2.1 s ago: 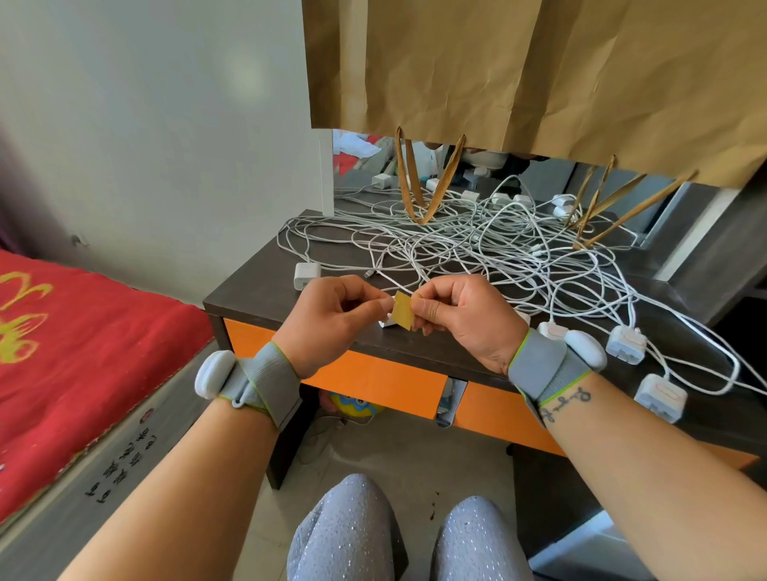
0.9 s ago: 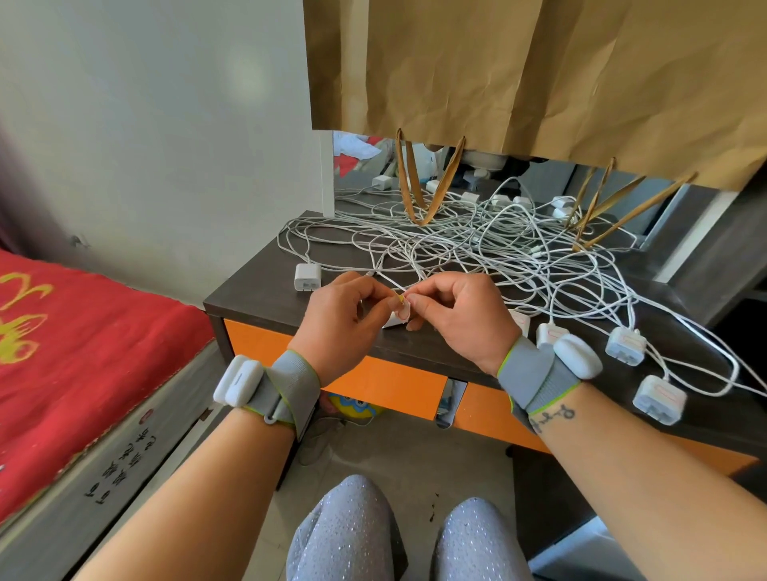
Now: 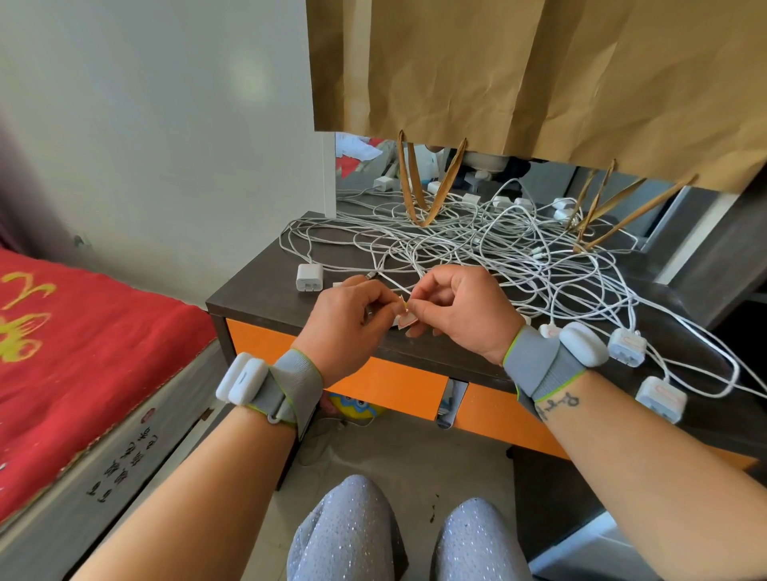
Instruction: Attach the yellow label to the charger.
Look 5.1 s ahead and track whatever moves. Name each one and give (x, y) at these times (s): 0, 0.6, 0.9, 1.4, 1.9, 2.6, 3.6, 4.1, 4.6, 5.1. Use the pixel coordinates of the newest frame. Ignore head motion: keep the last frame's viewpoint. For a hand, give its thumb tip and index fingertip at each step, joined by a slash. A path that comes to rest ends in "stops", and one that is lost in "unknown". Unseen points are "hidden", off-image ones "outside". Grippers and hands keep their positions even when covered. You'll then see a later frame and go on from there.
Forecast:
yellow label backing paper: (406, 311) (411, 309) (416, 301) (410, 289) (403, 314) stops
white label with red border: hidden hidden (406, 299) (382, 290) (299, 261) hidden hidden (310, 270) stops
white label with red border: (406, 320) (413, 321) (419, 314) (414, 301) (406, 322) stops
left hand: (397, 301)/(397, 306) (403, 302)/(405, 309) (395, 300)/(403, 307) (368, 292)/(380, 300) (291, 260)/(290, 270) (309, 260)/(302, 259) (310, 262)/(309, 267) (302, 272)/(311, 262) (302, 288)/(318, 262) (310, 294)/(321, 259)
right hand: (405, 303)/(411, 305) (411, 306)/(419, 305) (421, 300)/(426, 298) (422, 294)/(425, 292) (413, 314)/(414, 313) stops

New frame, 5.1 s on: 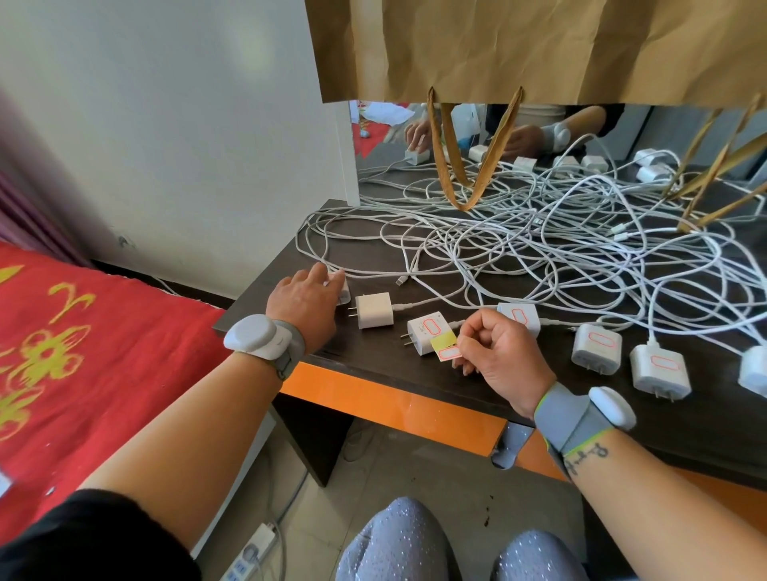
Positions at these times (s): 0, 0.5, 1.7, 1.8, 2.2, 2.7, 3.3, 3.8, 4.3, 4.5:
yellow label backing paper: (445, 343) (457, 333) (463, 339) (460, 342) (457, 345) (457, 342) (457, 341) (460, 337) stops
white label with red border: (449, 353) (462, 344) (474, 353) (473, 353) (472, 356) hidden hidden hidden hidden hidden
left hand: (329, 310)/(340, 266) (333, 316)/(345, 269) (457, 342)/(458, 379) (456, 349)/(462, 381) (453, 353)/(466, 379) (458, 352)/(463, 369) (452, 350)/(461, 366) (451, 341)/(460, 359) stops
right hand: (454, 340)/(456, 340) (468, 332)/(470, 333) (479, 341)/(486, 357) (480, 340)/(488, 351) (473, 344)/(491, 337) (470, 350)/(464, 351) (469, 345)/(466, 348) (462, 341)/(467, 348) (470, 337)/(478, 351) (468, 336)/(473, 351)

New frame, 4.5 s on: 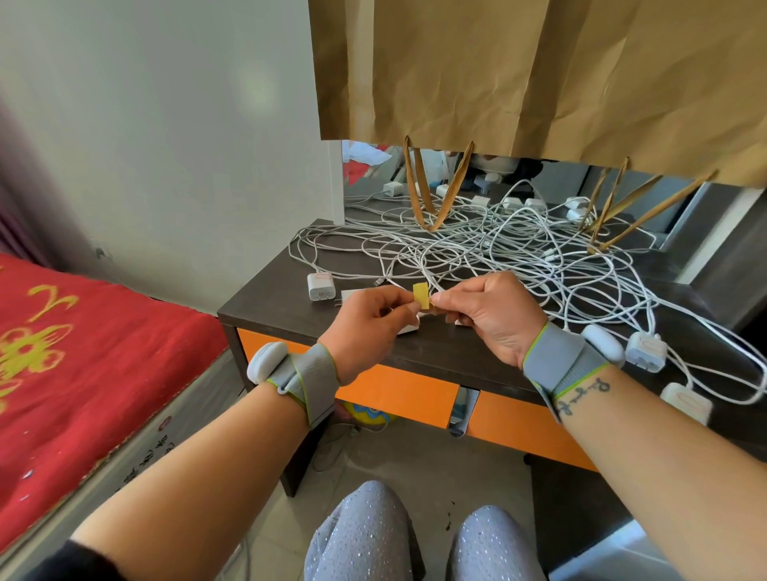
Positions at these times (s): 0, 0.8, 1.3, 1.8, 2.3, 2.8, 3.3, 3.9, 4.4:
yellow label backing paper: (422, 296) (419, 301) (417, 300) (421, 299) (421, 299) (432, 290) (424, 297) (427, 319) (431, 322)
small yellow paper scrap: hidden hidden hidden hidden hidden (391, 304) (386, 344) stops
left hand: (417, 303)/(424, 313) (418, 293)/(418, 323) (415, 291)/(412, 323) (420, 286)/(413, 322) (420, 287)/(410, 320) (393, 295)/(390, 302) (417, 292)/(418, 294) (428, 306)/(419, 310) (432, 310)/(425, 311)

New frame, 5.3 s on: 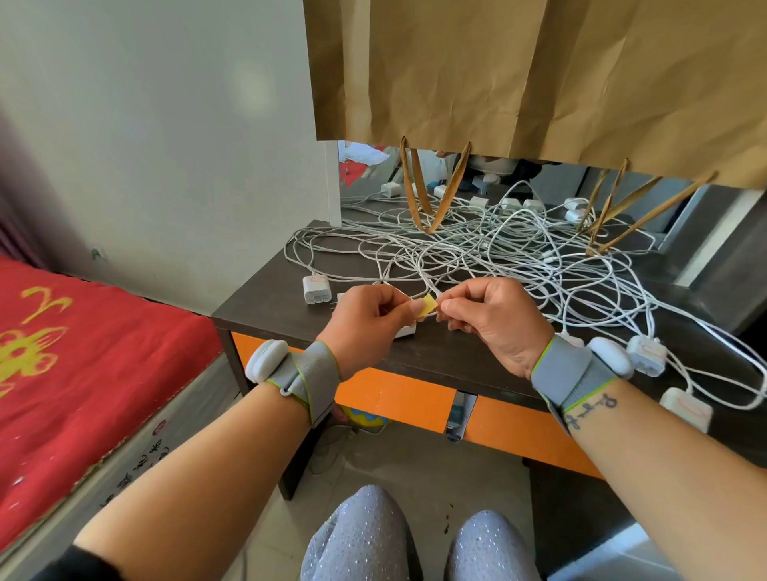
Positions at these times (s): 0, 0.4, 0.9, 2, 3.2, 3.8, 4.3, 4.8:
left hand: (422, 299)/(417, 320) (429, 300)/(418, 320) (433, 308)/(414, 318) (437, 315)/(413, 328) (432, 308)/(410, 321) (425, 305)/(409, 325) (417, 299)/(406, 319) (424, 299)/(415, 301)
right hand: (440, 307)/(434, 306) (439, 310)/(436, 309) (435, 314)/(431, 315) (435, 323)/(430, 320) (432, 317)/(431, 314) (432, 321)/(427, 318) (432, 315)/(428, 315) (430, 311)/(427, 312)

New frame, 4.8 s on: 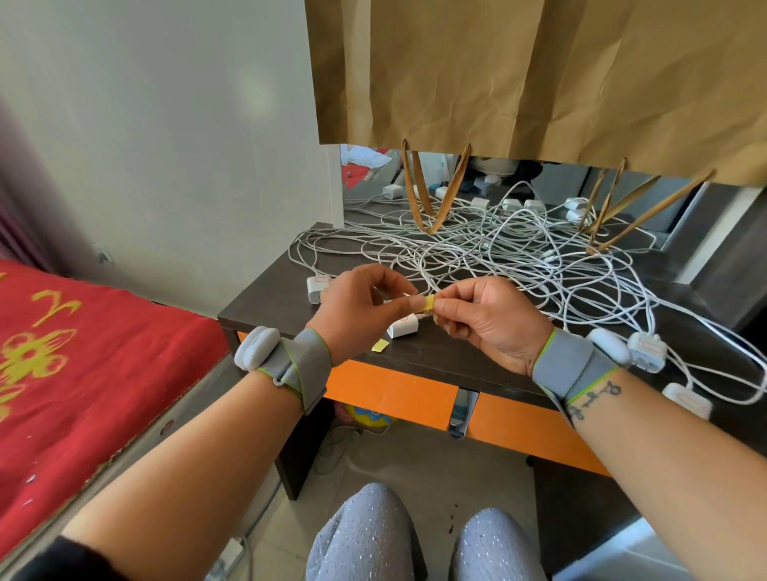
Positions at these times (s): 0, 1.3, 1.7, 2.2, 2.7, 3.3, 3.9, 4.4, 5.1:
yellow label backing paper: (428, 303) (418, 297) (418, 300) (415, 298) (407, 296) (384, 295) (327, 307) (343, 328) (350, 328)
left hand: (425, 296)/(416, 298) (415, 296)/(410, 299) (416, 297)/(410, 303) (413, 296)/(409, 297) (406, 294)/(402, 296) (382, 294)/(379, 297) (327, 307)/(323, 316) (341, 329)/(340, 334) (345, 331)/(346, 334)
right hand: (431, 308)/(428, 309) (429, 307)/(420, 307) (419, 309)/(418, 310) (412, 308)/(411, 313) (407, 306)/(409, 309) (385, 303)/(386, 308) (371, 293)/(372, 293) (363, 295)/(365, 295) (375, 288)/(372, 287)

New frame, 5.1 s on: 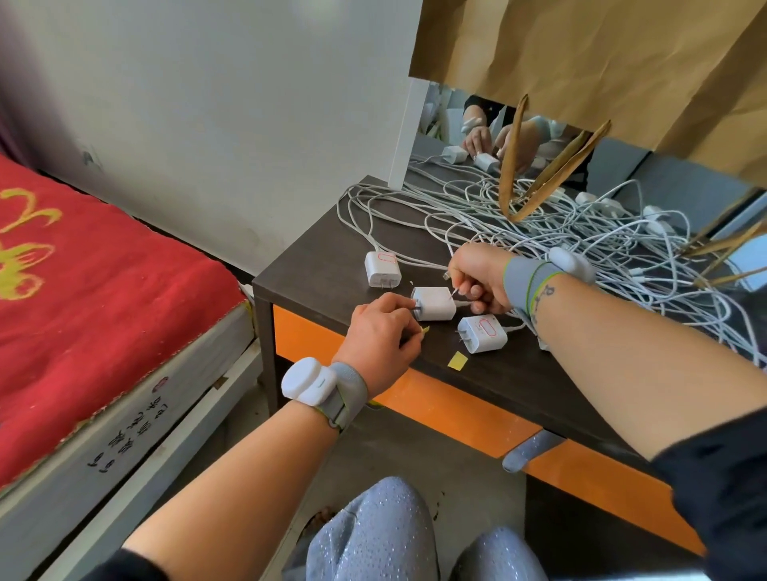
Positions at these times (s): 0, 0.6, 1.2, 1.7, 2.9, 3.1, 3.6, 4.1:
yellow label backing paper: (424, 332) (427, 331) (424, 328) (424, 325) (423, 348) (435, 350) (754, 550) outside
small yellow paper scrap: (458, 361) (458, 361) (458, 361) (458, 361) (467, 357) (478, 364) outside outside
white label with red border: (452, 291) (440, 298) (438, 295) (440, 298) (435, 297) (435, 297) (435, 297) hidden
left hand: (418, 335)/(417, 338) (418, 335)/(416, 336) (417, 331)/(416, 335) (417, 329)/(416, 332) (422, 341)/(410, 342) (436, 343)/(422, 345) (761, 552)/(744, 552) outside
right hand: (462, 286)/(460, 285) (442, 290)/(439, 292) (435, 291)/(439, 289) (454, 297)/(452, 304) (477, 363)/(479, 367) (495, 360)/(493, 362) outside outside

